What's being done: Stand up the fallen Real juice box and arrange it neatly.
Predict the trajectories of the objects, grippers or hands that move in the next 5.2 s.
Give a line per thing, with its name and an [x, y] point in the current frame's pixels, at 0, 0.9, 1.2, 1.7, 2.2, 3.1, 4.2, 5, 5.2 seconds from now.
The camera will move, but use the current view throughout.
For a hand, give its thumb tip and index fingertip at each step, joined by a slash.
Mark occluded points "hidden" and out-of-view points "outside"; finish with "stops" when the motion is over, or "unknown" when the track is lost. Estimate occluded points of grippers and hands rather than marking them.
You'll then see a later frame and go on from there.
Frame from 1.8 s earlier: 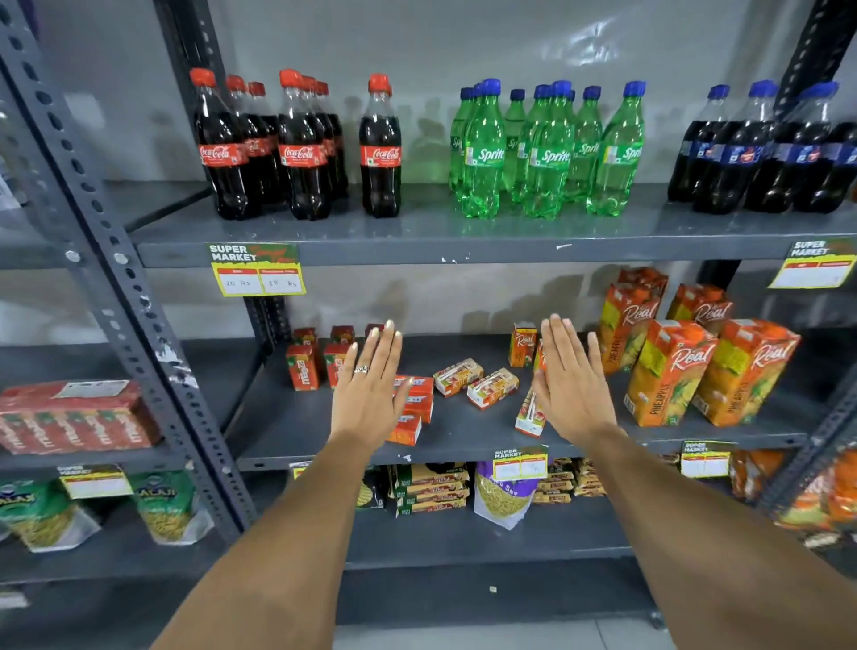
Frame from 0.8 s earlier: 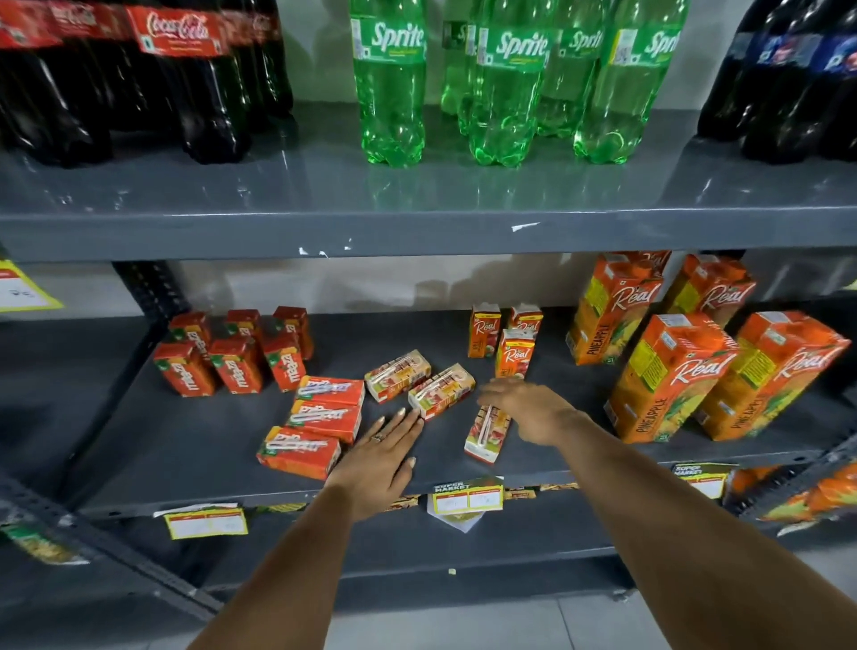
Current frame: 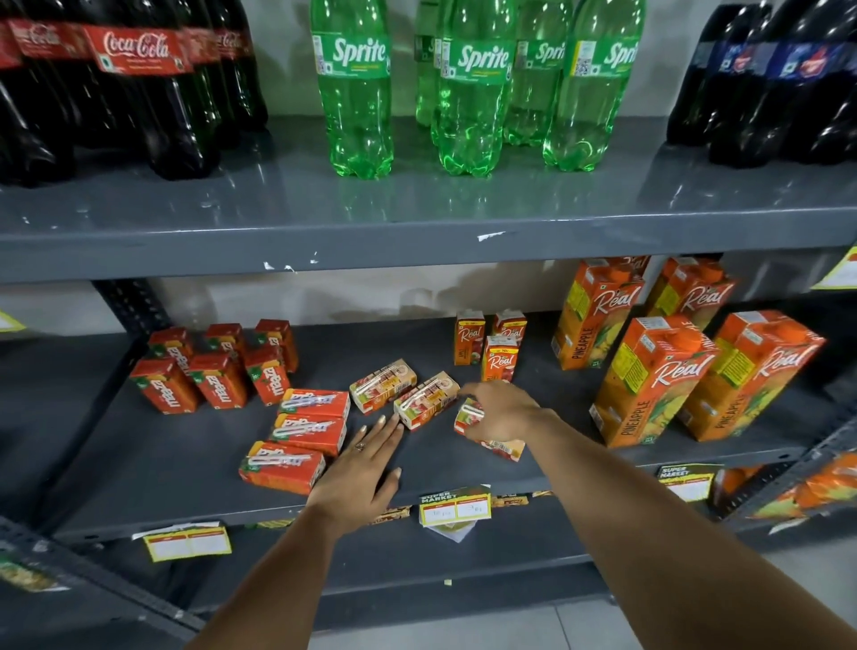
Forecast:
small Real juice box: [487, 430] [521, 418] [520, 419] [523, 434] [509, 430] stops
small Real juice box: [426, 399] [426, 399] [426, 399] [426, 399] [426, 399] [425, 399] [489, 421] [480, 416] [482, 414]
left hand: [399, 467]/[399, 420] [400, 467]/[399, 422] [399, 467]/[398, 422] [400, 467]/[398, 421] [400, 465]/[397, 419] [388, 453]/[376, 415] stops
right hand: [465, 433]/[460, 388] [510, 429]/[522, 371] [537, 410]/[499, 387] [512, 400]/[529, 390] [529, 418]/[500, 398] [466, 392]/[437, 372] [507, 400]/[468, 397] [508, 407]/[465, 395] [490, 421]/[474, 389]

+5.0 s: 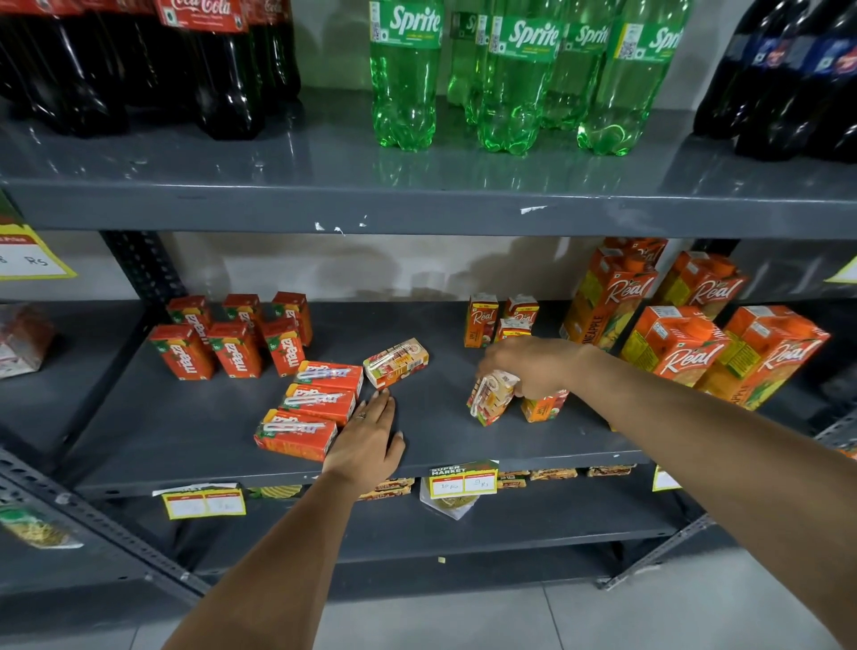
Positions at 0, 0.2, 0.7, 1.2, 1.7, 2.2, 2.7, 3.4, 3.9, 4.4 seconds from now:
small Real juice box: [491, 395] [494, 393] [501, 401] [498, 402] [494, 407] [488, 387] [493, 375] [493, 403] stops
small Real juice box: [395, 362] [395, 362] [395, 362] [395, 362] [395, 362] [395, 362] [395, 362] [395, 362] [388, 366] [416, 384]
left hand: [403, 425]/[392, 390] [402, 426]/[390, 392] [402, 427]/[391, 393] [402, 428]/[390, 393] [402, 427]/[390, 393] [402, 428]/[389, 393] [403, 428]/[390, 392] [400, 427]/[382, 391] [387, 429]/[374, 393] [386, 431]/[373, 395]
right hand: [521, 386]/[479, 374] [503, 399]/[487, 368] [516, 413]/[481, 373] [482, 384]/[484, 380] [495, 412]/[479, 388] [477, 397]/[465, 365] [497, 383]/[485, 349] [434, 362]/[437, 339] [416, 375]/[397, 343] [454, 392]/[431, 369]

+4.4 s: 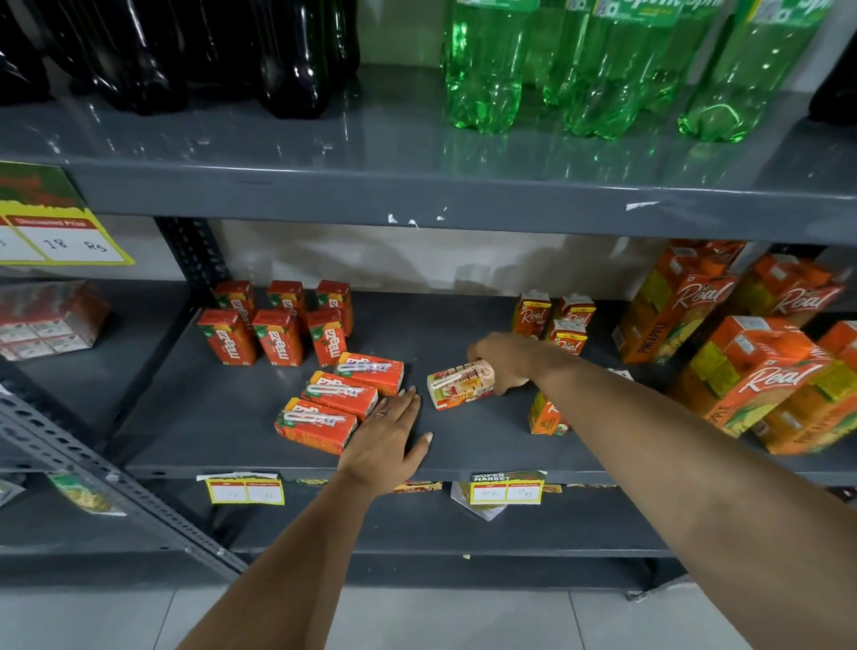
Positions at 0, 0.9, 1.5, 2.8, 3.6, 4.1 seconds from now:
small Real juice box: [461, 383] [488, 391] [507, 398] [492, 409] [510, 400] [505, 397]
left hand: [429, 432]/[415, 392] [431, 433]/[416, 394] [431, 432]/[417, 393] [430, 434]/[416, 394] [431, 431]/[418, 392] [386, 420]/[380, 395]
right hand: [501, 395]/[476, 368] [510, 388]/[478, 366] [525, 396]/[479, 376] [494, 406]/[479, 383] [516, 406]/[496, 379] [440, 386]/[446, 363]

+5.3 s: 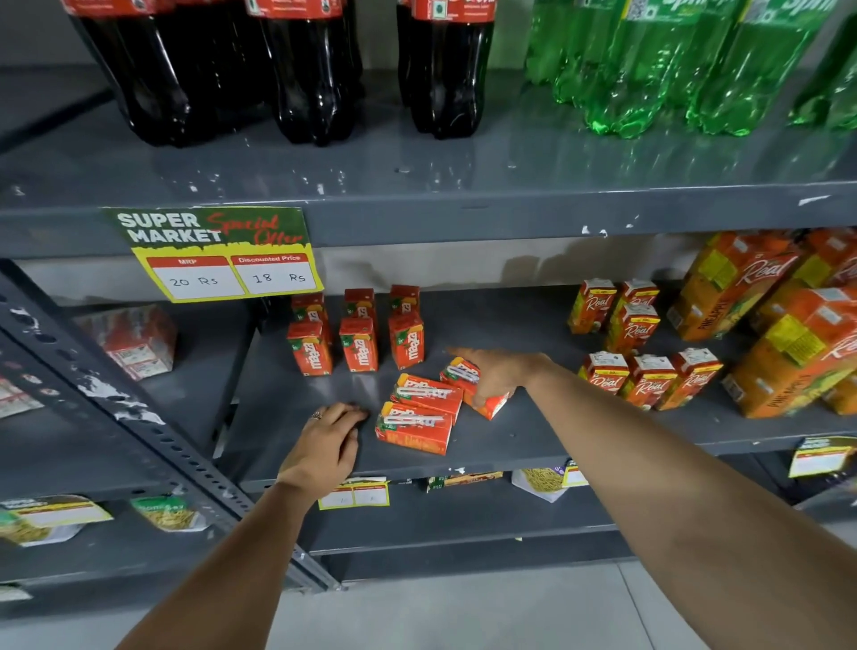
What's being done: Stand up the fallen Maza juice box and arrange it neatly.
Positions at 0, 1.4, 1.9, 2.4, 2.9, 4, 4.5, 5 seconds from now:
red Maaza juice box: [475, 386] [490, 390] [485, 395] [489, 399] [486, 405] [462, 414] stops
left hand: [356, 428]/[361, 415] [353, 431]/[361, 417] [354, 431]/[361, 419] [353, 433]/[361, 418] [344, 422]/[330, 391] [344, 421]/[324, 387] stops
right hand: [473, 408]/[450, 351] [500, 389]/[480, 355] [490, 383]/[477, 359] [504, 389]/[485, 365] [517, 403]/[491, 363] [416, 409]/[417, 376] [420, 388]/[414, 358] [433, 390]/[434, 361]

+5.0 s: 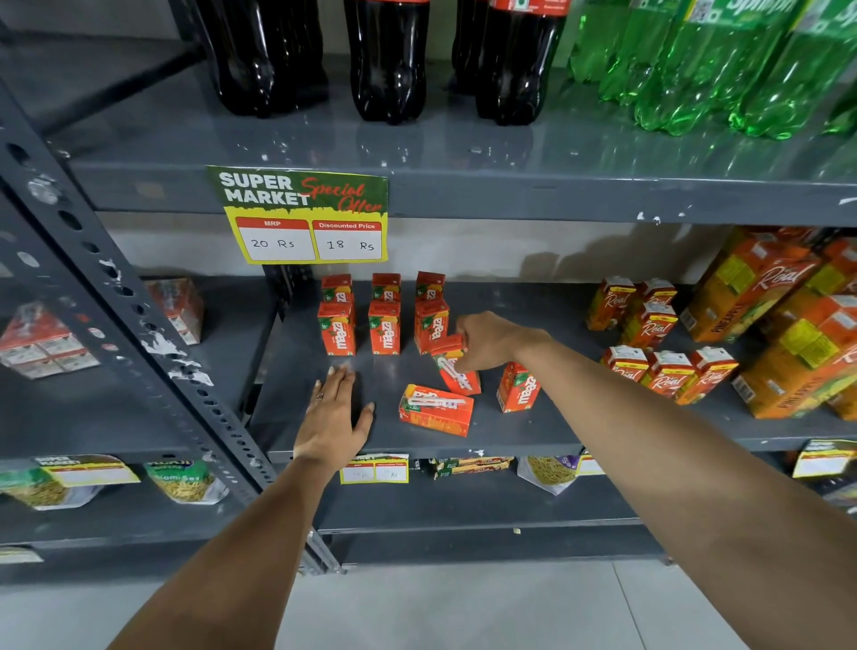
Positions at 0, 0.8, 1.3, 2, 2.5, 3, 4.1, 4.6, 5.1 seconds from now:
red Maaza juice box: [455, 366] [472, 370] [465, 368] [460, 367] [473, 372] [469, 381] stops
red Maaza juice box: [435, 410] [435, 410] [435, 410] [435, 410] [435, 410] [438, 410] [413, 375] [416, 372] [423, 373]
left hand: [369, 401]/[349, 367] [368, 400]/[344, 367] [368, 401]/[344, 368] [369, 401]/[344, 367] [362, 401]/[346, 370] [350, 402]/[344, 373] stops
right hand: [459, 373]/[460, 346] [492, 364]/[450, 359] [466, 371]/[465, 348] [473, 364]/[453, 341] [476, 373]/[467, 338] [415, 410]/[410, 376] [390, 374]/[419, 355] [425, 362]/[393, 346] [404, 369]/[404, 337]

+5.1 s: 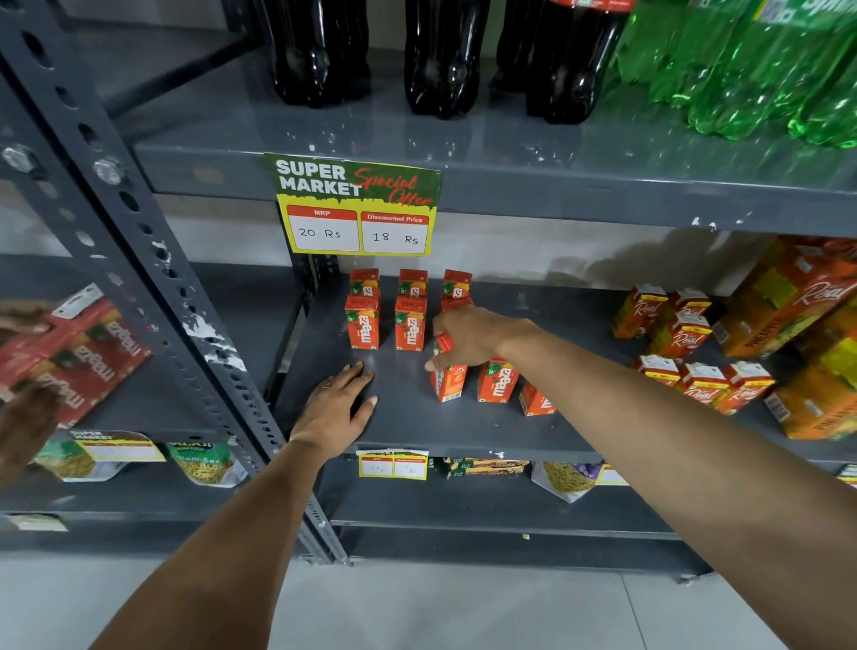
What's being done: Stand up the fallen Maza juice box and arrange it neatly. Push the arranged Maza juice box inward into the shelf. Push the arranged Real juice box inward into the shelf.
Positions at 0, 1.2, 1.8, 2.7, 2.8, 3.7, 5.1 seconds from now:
red Maaza juice box: [537, 398] [537, 398] [555, 381] [501, 381] [474, 385] [443, 403] [451, 410]
red Maaza juice box: [497, 381] [497, 381] [497, 381] [463, 383] [435, 387] [403, 402] [417, 410]
red Maaza juice box: [447, 371] [445, 368] [447, 366] [423, 380] [396, 385] [363, 399] [384, 408]
left hand: [371, 395]/[367, 365] [373, 396]/[367, 367] [465, 402]/[443, 360] [445, 411]/[437, 385] [421, 417]/[415, 391] [394, 435]/[387, 409] [631, 402]/[614, 349]
right hand: [430, 366]/[430, 334] [443, 359]/[430, 316] [535, 424]/[557, 357] [465, 414]/[466, 386] [442, 419]/[445, 391] [414, 435]/[419, 406] [739, 403]/[740, 342]

